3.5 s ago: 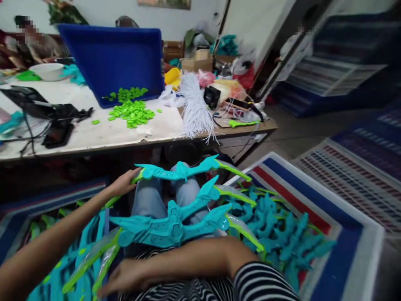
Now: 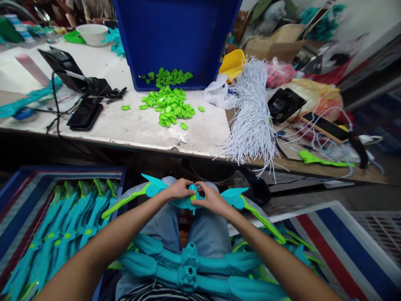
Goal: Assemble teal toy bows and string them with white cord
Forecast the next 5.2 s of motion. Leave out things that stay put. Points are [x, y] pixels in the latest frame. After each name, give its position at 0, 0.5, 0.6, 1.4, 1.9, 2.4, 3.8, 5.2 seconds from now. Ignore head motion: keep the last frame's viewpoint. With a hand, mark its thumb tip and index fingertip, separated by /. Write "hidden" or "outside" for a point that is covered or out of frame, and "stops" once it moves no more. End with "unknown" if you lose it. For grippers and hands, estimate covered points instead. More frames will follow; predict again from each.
teal toy bow with green tips: [193, 196] [197, 196] [198, 198] [196, 201] [196, 201] [197, 199] [184, 201] [192, 203]
small green plastic cap: [184, 126] [183, 127] [189, 132] [199, 196] [197, 205] [195, 206] hidden hidden
white cord: hidden hidden hidden hidden hidden hidden [281, 240] [213, 252]
left hand: [195, 192]/[196, 189] [193, 202]/[200, 193] [194, 203]/[200, 195] [201, 189]/[190, 193] [202, 198]/[193, 199] [197, 200]/[194, 196] [267, 241]/[268, 242] [187, 238]/[183, 225]
right hand: [193, 198]/[192, 186] [187, 127]/[185, 129] [193, 127]/[190, 131] [198, 198]/[195, 193] [196, 205]/[196, 201] [189, 210]/[195, 186] [290, 245]/[284, 245] [227, 209]/[221, 199]

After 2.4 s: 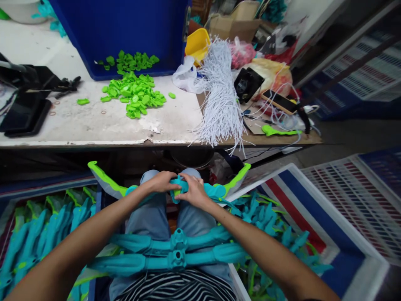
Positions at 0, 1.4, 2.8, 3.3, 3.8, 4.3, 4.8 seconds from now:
teal toy bow with green tips: [179, 187] [166, 192] [172, 192] [166, 189] [169, 190] [157, 196] [141, 205]
white cord: hidden [252, 204] [192, 233] [151, 221] [142, 210] [134, 212] [126, 216]
left hand: [179, 188]/[176, 185] [242, 208]/[243, 209] [165, 229]/[162, 217] [82, 208]/[90, 210] [64, 193]/[72, 196] [60, 187]/[69, 183] [56, 198]/[66, 192]
right hand: [173, 199]/[176, 175] [258, 206]/[254, 207] [204, 190]/[198, 182] [162, 190]/[152, 185] [159, 191]/[153, 185] [156, 190]/[150, 183] [67, 191]/[69, 192]

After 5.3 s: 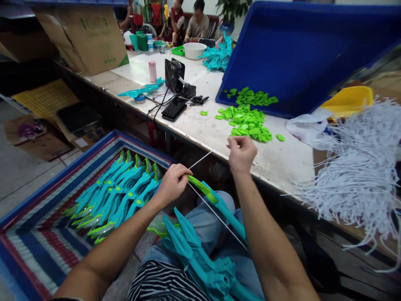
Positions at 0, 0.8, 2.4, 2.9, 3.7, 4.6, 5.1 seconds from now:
teal toy bow with green tips: [241, 231] [253, 245] [251, 220] [109, 194] [125, 191] hidden hidden
teal toy bow with green tips: [224, 268] [224, 268] [224, 268] [224, 268] [216, 269] [240, 234] [245, 233]
teal toy bow with green tips: [219, 285] [219, 285] [219, 285] [219, 285] [210, 285] [222, 275] hidden
white cord: [216, 214] [184, 175] [271, 216] [100, 174] hidden hidden hidden
left hand: [188, 171]/[193, 173] [188, 170]/[185, 172] [225, 205]/[237, 203] [105, 203]/[96, 193] [131, 192]/[126, 189] [244, 232]/[242, 218] [253, 137]/[253, 126]

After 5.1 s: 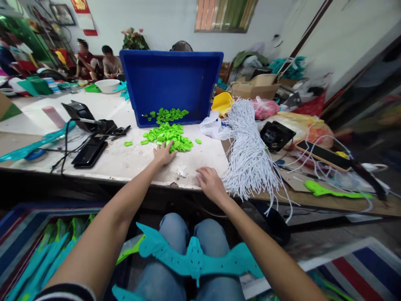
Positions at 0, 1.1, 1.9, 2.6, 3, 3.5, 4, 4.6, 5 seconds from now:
teal toy bow with green tips: [195, 259] [195, 259] [188, 261] [193, 257] [197, 256] [196, 250] [196, 251] [199, 249] [194, 244]
small green plastic cap: hidden [198, 222] [189, 259] [193, 260] hidden hidden hidden hidden [195, 241]
small green plastic cap: hidden hidden hidden hidden [193, 164] [198, 224] [198, 257] [199, 258] hidden
left hand: [175, 150]/[172, 141] [204, 224]/[200, 228] [198, 238]/[191, 248] [195, 253]/[195, 241] [192, 269]/[199, 244] [202, 238]/[189, 242] [204, 248]/[193, 245] [201, 256]/[199, 244] [191, 280]/[199, 265]
right hand: [197, 174]/[193, 170] [197, 232]/[192, 218] [191, 267]/[185, 254] [193, 250]/[192, 234] [192, 168]/[192, 165] [198, 227]/[195, 221] [200, 261]/[195, 254] [200, 241]/[199, 229] [186, 161]/[187, 158]

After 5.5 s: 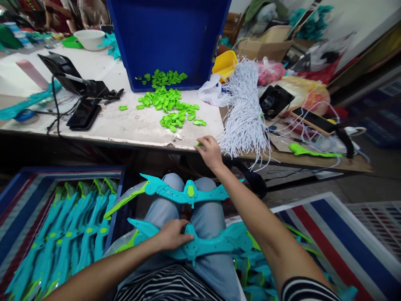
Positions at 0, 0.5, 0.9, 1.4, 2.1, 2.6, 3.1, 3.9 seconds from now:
teal toy bow with green tips: [190, 242] [191, 235] [190, 237] [187, 237] [193, 237] [192, 230] [189, 239] [189, 237]
small green plastic cap: [200, 145] [201, 146] [193, 236] [189, 236] [193, 231] [192, 224] hidden hidden
small green plastic cap: hidden hidden hidden hidden hidden [186, 123] [194, 144] [197, 148]
left hand: [191, 237]/[189, 234] [194, 228]/[190, 229] [196, 221]/[190, 225] [192, 224]/[193, 225] [196, 239]/[195, 218] [186, 242]/[197, 223] [192, 235]/[187, 233] [194, 231]/[187, 234]
right hand: [195, 144]/[194, 140] [198, 148]/[199, 148] [194, 241]/[189, 232] [191, 242]/[186, 235] [195, 185]/[191, 182] [187, 126]/[185, 122] [195, 146]/[190, 143] [195, 156]/[193, 153]

